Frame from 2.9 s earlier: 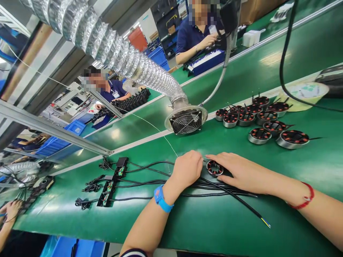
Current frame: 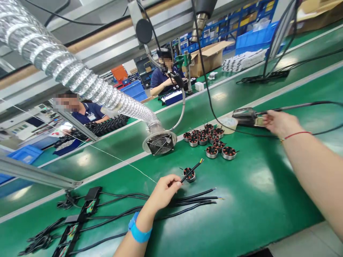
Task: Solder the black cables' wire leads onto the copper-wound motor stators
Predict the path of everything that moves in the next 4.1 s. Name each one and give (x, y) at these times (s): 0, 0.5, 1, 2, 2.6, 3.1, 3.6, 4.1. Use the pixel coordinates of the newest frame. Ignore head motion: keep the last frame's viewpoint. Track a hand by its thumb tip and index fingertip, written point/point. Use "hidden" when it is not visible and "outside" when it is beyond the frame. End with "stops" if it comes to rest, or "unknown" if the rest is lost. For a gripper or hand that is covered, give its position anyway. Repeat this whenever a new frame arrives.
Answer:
soldering iron: (274, 111) (241, 168) (218, 173) (201, 188) (200, 178) (199, 182) (197, 185) (197, 186)
black cable with wire leads: (161, 196) (156, 198) (161, 201) (157, 201) (152, 201) (150, 206) (150, 208) (150, 210)
left hand: (182, 182)/(181, 186) (184, 186)/(177, 188) (178, 175)/(184, 187) (188, 194)/(182, 195) (175, 178)/(173, 179) stops
right hand: (258, 103)/(261, 113) (220, 162)/(216, 152) (197, 171)/(203, 156) (186, 188)/(187, 173) (190, 174)/(186, 164) (194, 180)/(188, 180) (191, 182)/(188, 183) (191, 184)/(187, 184)

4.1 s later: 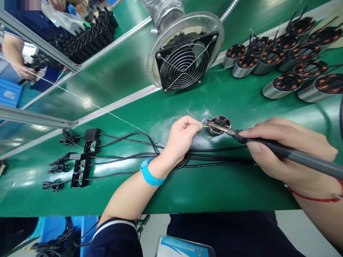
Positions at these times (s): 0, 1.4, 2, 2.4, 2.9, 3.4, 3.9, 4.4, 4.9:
copper-wound motor stator: (219, 126) (210, 126) (221, 129) (220, 129) (223, 129) (224, 128) (219, 125) (223, 127) (223, 127)
soldering iron: (271, 146) (223, 124) (244, 127) (248, 124) (241, 130) (243, 129) (227, 124) (292, 155) (280, 166)
left hand: (202, 124)/(197, 129) (203, 124)/(197, 128) (203, 124)/(200, 127) (205, 125)/(203, 129) (205, 125)/(206, 129) (206, 129)/(211, 136) (199, 128)/(201, 133) (199, 130)/(203, 136) (201, 130)/(205, 138)
right hand: (244, 138)/(239, 138) (211, 121)/(201, 109) (220, 124)/(221, 102) (219, 123)/(225, 100) (216, 128)/(219, 108) (216, 128)/(221, 105) (213, 124)/(208, 103) (263, 145)/(261, 136) (254, 157)/(247, 155)

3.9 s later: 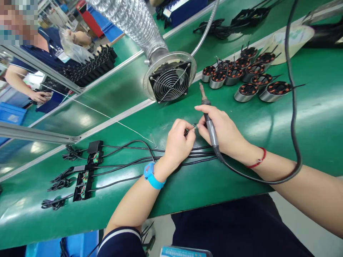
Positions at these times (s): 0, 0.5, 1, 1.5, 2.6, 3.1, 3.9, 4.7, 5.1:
soldering iron: (210, 124) (251, 138) (246, 148) (247, 148) (217, 127) (214, 126) (216, 128) (218, 130) (251, 148)
left hand: (189, 130)/(191, 133) (190, 131)/(193, 136) (191, 132)/(194, 137) (191, 131)/(194, 136) (191, 131)/(193, 134) (193, 130)/(194, 134) (190, 130)/(191, 132) (192, 133)/(194, 136) (193, 135)/(196, 138)
right hand: (199, 125)/(193, 109) (234, 135)/(230, 128) (230, 144)/(225, 144) (230, 145)/(225, 143) (202, 128)/(195, 112) (198, 128)/(193, 111) (208, 127)/(197, 114) (206, 128)/(196, 112) (234, 146)/(236, 141)

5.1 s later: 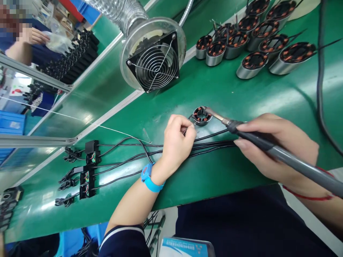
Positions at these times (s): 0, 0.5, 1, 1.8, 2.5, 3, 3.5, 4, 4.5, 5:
copper-wound motor stator: (202, 116) (202, 116) (202, 116) (198, 116) (195, 118) (196, 122) (200, 123) (202, 126) (206, 131) (208, 135)
soldering iron: (255, 139) (248, 149) (255, 145) (211, 119) (208, 121) (204, 125) (209, 125) (214, 114) (210, 125) (213, 117)
black cable with wire leads: (148, 155) (149, 156) (149, 155) (148, 156) (144, 152) (144, 150) stops
left hand: (188, 126)/(191, 130) (188, 127)/(190, 130) (189, 127)/(190, 129) (189, 126)/(189, 127) (187, 123)/(185, 127) (187, 123)/(184, 126) (187, 124)/(184, 127) (186, 125)/(184, 127) (188, 125)/(184, 128) (195, 125)/(185, 129)
right hand: (233, 137)/(236, 131) (229, 145)/(232, 145) (230, 142)/(237, 139) (204, 121)/(189, 109) (196, 122)/(183, 114) (193, 124)/(181, 114) (193, 123)/(186, 113) (195, 117)/(190, 105) (199, 123)/(183, 117) (198, 122)/(186, 109)

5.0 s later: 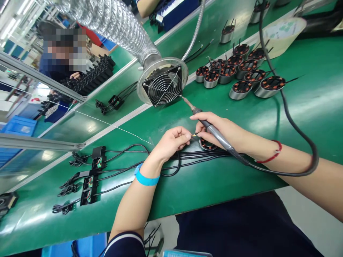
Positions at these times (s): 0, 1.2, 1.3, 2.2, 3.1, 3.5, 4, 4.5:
copper-wound motor stator: (207, 143) (199, 136) (201, 133) (201, 137) (197, 130) (194, 128) (194, 130) (197, 133)
soldering iron: (211, 128) (206, 132) (207, 132) (209, 124) (205, 131) (205, 129) (206, 133) (208, 131)

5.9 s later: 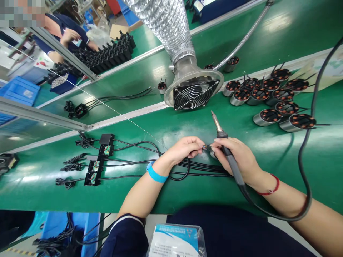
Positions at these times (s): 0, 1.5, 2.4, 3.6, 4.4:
copper-wound motor stator: (215, 153) (216, 155) (173, 118) stops
soldering iron: (229, 154) (228, 154) (244, 156) outside (245, 162)
black cable with wire leads: (160, 154) (159, 155) (177, 158) stops
copper-wound motor stator: (297, 123) (297, 123) (297, 123) (297, 123) (226, 150)
left hand: (203, 146)/(203, 148) (208, 148)/(203, 149) (188, 137)/(189, 132) (201, 154)/(201, 159) (216, 145)/(209, 152)
right hand: (214, 147)/(211, 142) (214, 146)/(209, 139) (224, 147)/(219, 139) (303, 128)/(319, 127) (229, 161)/(227, 150)

